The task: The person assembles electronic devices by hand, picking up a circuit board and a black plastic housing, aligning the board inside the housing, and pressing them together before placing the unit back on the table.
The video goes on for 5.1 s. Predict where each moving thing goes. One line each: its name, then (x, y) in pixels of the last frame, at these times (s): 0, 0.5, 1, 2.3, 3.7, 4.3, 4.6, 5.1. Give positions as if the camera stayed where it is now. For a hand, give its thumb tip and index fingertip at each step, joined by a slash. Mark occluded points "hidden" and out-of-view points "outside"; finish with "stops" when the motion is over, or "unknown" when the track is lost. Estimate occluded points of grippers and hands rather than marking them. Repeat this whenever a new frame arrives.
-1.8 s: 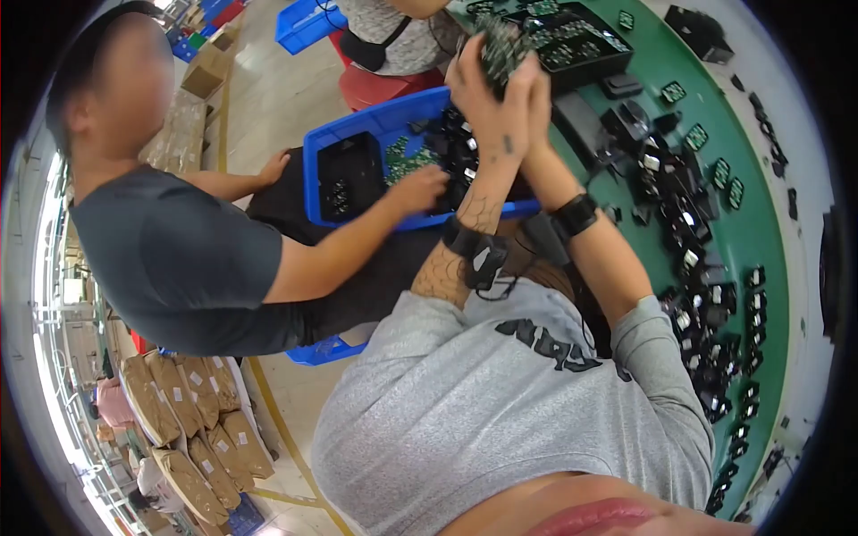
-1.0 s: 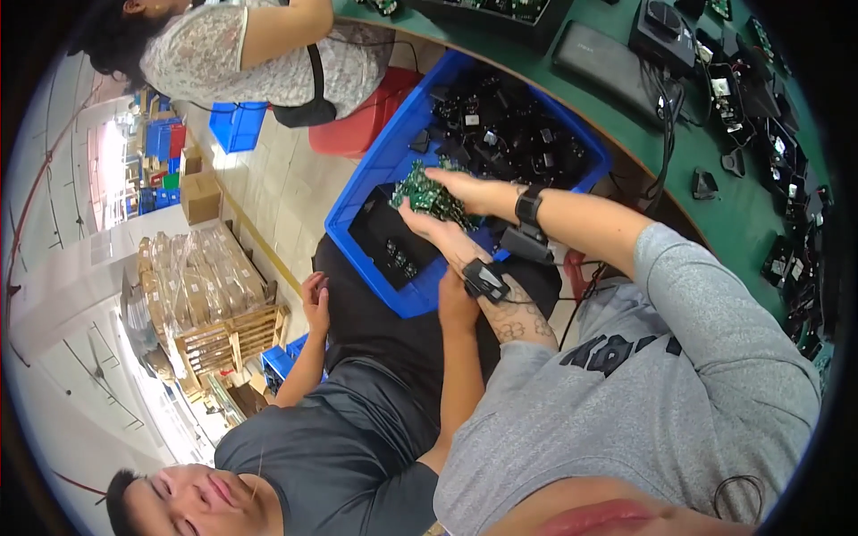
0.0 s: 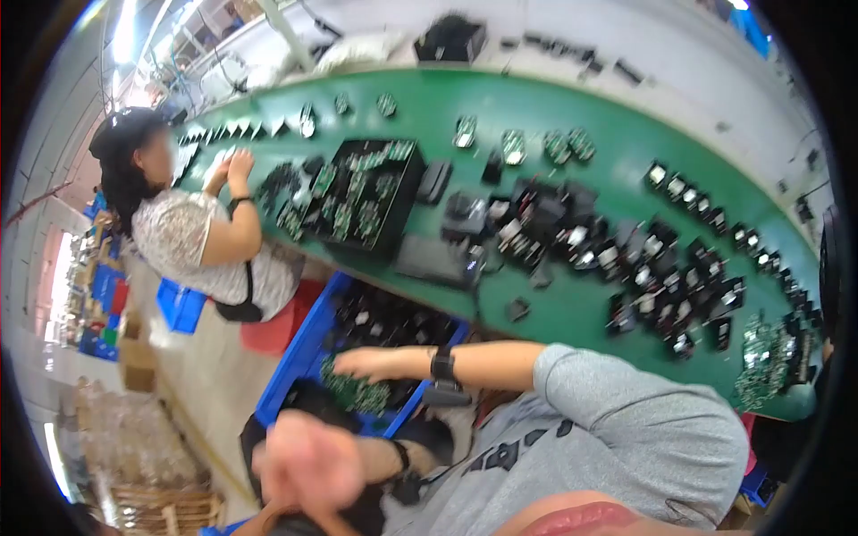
black plastic housing: (656, 176) (656, 176) (656, 176) (656, 176) (660, 139) (709, 347) (709, 331) (714, 321)
green circuit board: hidden hidden hidden hidden hidden (781, 331) (768, 335) (757, 331)
right hand: (340, 375)/(330, 373) (615, 346)/(594, 321) (731, 409)/(729, 396) (706, 371)/(726, 357) (740, 379)/(741, 366) (700, 358)/(706, 354) (755, 341)/(769, 323) (723, 365)/(741, 327)

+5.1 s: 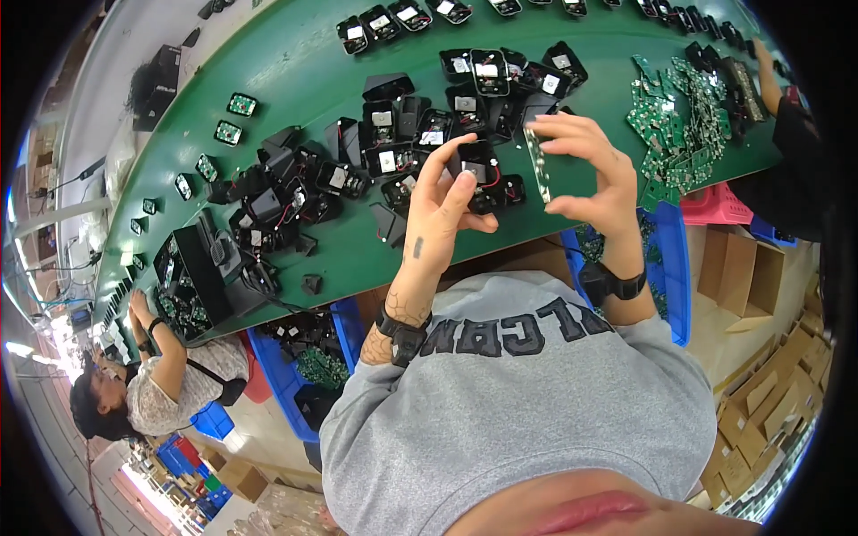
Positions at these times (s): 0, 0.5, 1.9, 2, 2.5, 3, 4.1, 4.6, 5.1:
black plastic housing: (476, 177) (467, 185) (467, 164) (467, 167) (471, 168) (464, 179) (468, 180) (474, 185) (480, 195)
green circuit board: (538, 163) (484, 188) (466, 166) (466, 168) (477, 168) (482, 180) hidden hidden hidden
left hand: (469, 167)/(462, 137) (475, 185)/(464, 146) (496, 193)/(460, 140) (497, 189)/(456, 141) (483, 180)/(463, 137) (485, 192)/(456, 153) (493, 195)/(455, 156) (497, 202)/(461, 156) (503, 211)/(473, 165)
right hand: (541, 212)/(543, 143) (513, 223)/(498, 181) (506, 179)/(500, 167) (503, 176)/(497, 162) (503, 182)/(496, 171) (500, 187)/(500, 180) (494, 188)/(491, 177) (504, 196)/(501, 186) (505, 200)/(503, 190)

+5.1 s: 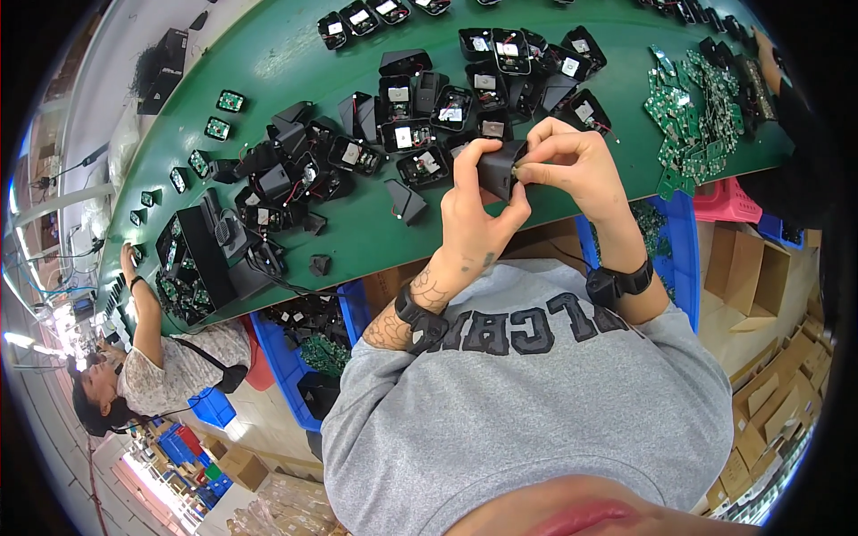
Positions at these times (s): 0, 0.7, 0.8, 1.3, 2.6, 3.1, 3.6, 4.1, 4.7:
black plastic housing: (501, 169) (508, 168) (511, 169) (500, 164) hidden (251, 97) stops
green circuit board: hidden (506, 167) (510, 169) (512, 163) hidden (251, 95) stops
black plastic housing: (332, 31) (332, 31) (332, 31) (332, 31) (332, 31) (289, 46) (464, 178) (469, 188) (498, 180)
green circuit board: hidden hidden hidden hidden (641, 157) (647, 129) (516, 164) (509, 195) (507, 177)
left hand: (522, 188)/(493, 140) (511, 182)/(492, 143) (516, 186)/(493, 141) (528, 189)/(482, 134) (300, 50)/(293, 52) (302, 55)/(288, 46) (483, 181)/(480, 131) (491, 192)/(489, 142) (496, 179)/(494, 128)
right hand: (524, 177)/(523, 167) (538, 183)/(539, 179) (539, 179)/(541, 174) (529, 191)/(519, 168) (641, 166)/(650, 156) (655, 133)/(651, 124) (528, 134)/(512, 122) (515, 169)/(501, 157) (519, 154)/(508, 136)

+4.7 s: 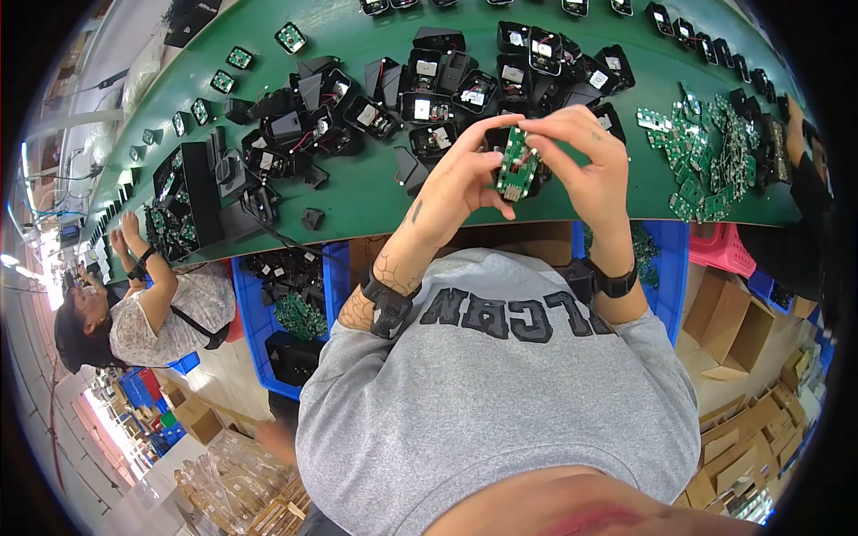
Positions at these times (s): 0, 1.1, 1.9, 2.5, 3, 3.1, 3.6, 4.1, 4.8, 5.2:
black plastic housing: (509, 161) (536, 183) (505, 137) (521, 151) (517, 158) (512, 157) (525, 168) (528, 141) (331, 32) (293, 36)
green circuit board: (517, 163) (536, 181) (507, 136) (524, 150) (532, 155) (533, 156) (525, 166) (543, 145) (331, 31) (293, 35)
left hand: (507, 163)/(515, 117) (543, 205)/(538, 110) (522, 159)/(492, 90) (514, 167)/(500, 132) (522, 173)/(510, 137) (521, 178)/(509, 141) (504, 166)/(519, 161) (524, 162)/(505, 125) (322, 38)/(304, 18) (304, 23)/(302, 14)
right hand: (534, 145)/(527, 125) (534, 182)/(528, 139) (533, 174)/(538, 147) (543, 173)/(547, 171) (540, 175)/(549, 173) (543, 178)/(553, 174) (541, 202)/(541, 186) (542, 159)/(548, 152) (661, 137)/(663, 107) (665, 123)/(671, 112)

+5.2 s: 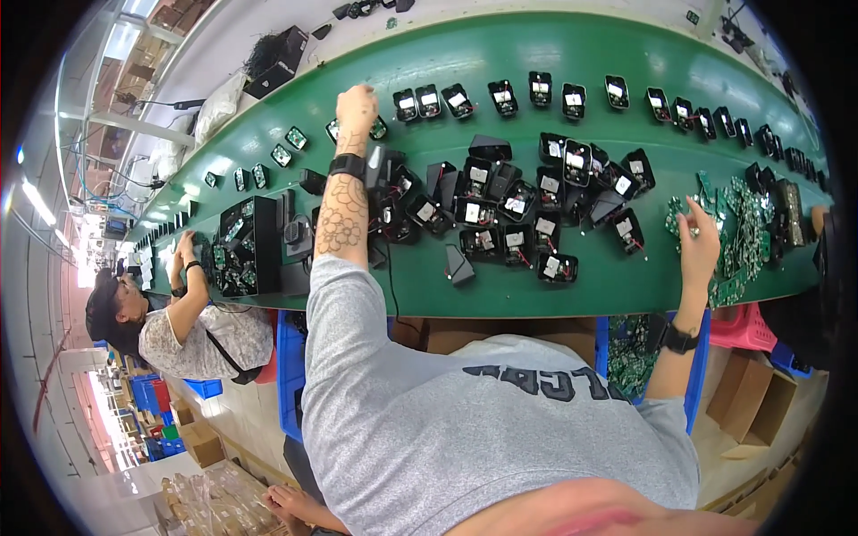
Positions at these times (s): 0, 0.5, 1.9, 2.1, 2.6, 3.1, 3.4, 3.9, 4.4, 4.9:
black plastic housing: (405, 105) (421, 99) (562, 261) (531, 243) (548, 255) (568, 257) (564, 262) (563, 265) (565, 262) (575, 272)
green circuit board: hidden hidden hidden hidden (661, 249) (606, 278) (592, 264) (584, 273) (576, 260) (575, 271)
left hand: (375, 106)/(373, 96) (421, 103)/(421, 86) (560, 262)/(568, 235) (513, 226)/(529, 219) (525, 239)/(544, 229) (551, 244)/(563, 228) (551, 249)/(560, 230) (548, 251)/(561, 232) (554, 256)/(565, 228) (568, 298)/(573, 237)
right hand: (684, 218)/(689, 205) (659, 269)/(669, 258) (597, 267)/(599, 256) (643, 256)/(652, 230) (661, 267)/(667, 233) (592, 316)/(622, 267) (581, 300)/(604, 255) (576, 306)/(596, 263) (578, 291)/(580, 259) (579, 302)/(577, 274)

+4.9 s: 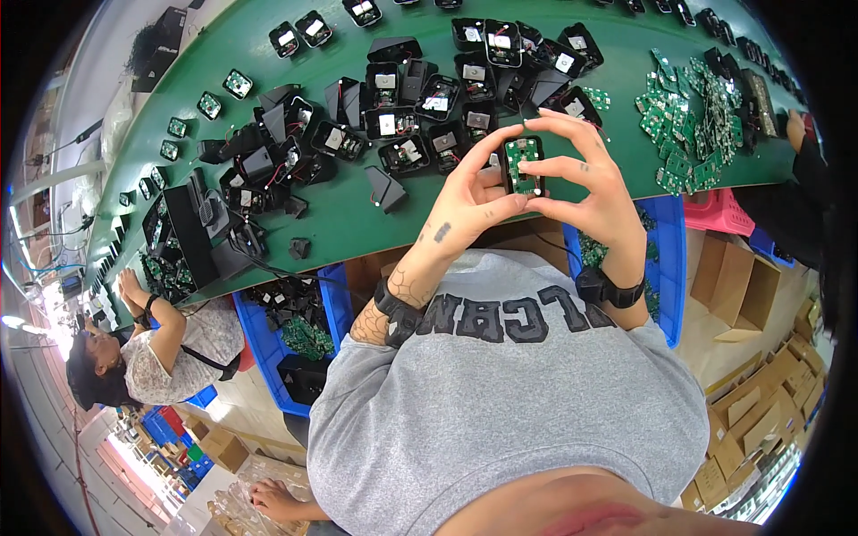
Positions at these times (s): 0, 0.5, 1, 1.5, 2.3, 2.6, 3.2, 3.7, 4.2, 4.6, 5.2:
black plastic housing: (524, 167) (527, 163) (523, 156) (557, 135) (592, 188) (596, 201) (481, 153) (400, 106) (415, 103) (429, 107) (443, 104)
green circuit board: (524, 166) (527, 163) (521, 158) (549, 168) (592, 185) (596, 197) (478, 157) (451, 129) (424, 104) hidden hidden
left hand: (522, 199)/(513, 128) (521, 193)/(511, 115) (509, 182)/(511, 113) (556, 159)/(561, 99) (586, 210)/(591, 151) (589, 215)/(578, 163) (476, 176)/(461, 136) (409, 140)/(384, 118) (423, 120)/(392, 98) (448, 127)/(409, 97) (462, 125)/(426, 93)
right hand: (536, 201)/(526, 170) (536, 167)/(540, 142) (530, 161)/(530, 120) (562, 154)/(572, 111) (599, 224)/(602, 218) (620, 226)/(608, 218) (504, 149)/(496, 123) (412, 120)/(393, 100) (450, 116)/(443, 103) (460, 114)/(463, 107) (471, 115)/(473, 106)

